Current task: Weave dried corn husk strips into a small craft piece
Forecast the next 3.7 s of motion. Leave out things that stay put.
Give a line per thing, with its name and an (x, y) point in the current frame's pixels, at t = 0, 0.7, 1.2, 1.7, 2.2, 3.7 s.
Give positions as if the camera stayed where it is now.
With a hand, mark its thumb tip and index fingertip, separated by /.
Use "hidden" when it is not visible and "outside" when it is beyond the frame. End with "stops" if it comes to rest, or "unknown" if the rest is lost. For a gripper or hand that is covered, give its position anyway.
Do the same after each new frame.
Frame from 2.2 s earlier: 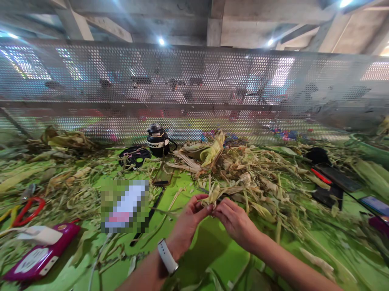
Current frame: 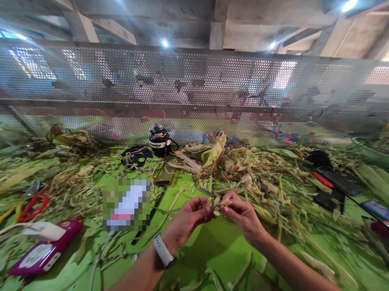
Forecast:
left hand: (214, 209)/(210, 204) (217, 214)/(209, 208) (216, 213)/(207, 207) (215, 215)/(208, 206) (220, 215)/(212, 208) (219, 212)/(213, 205)

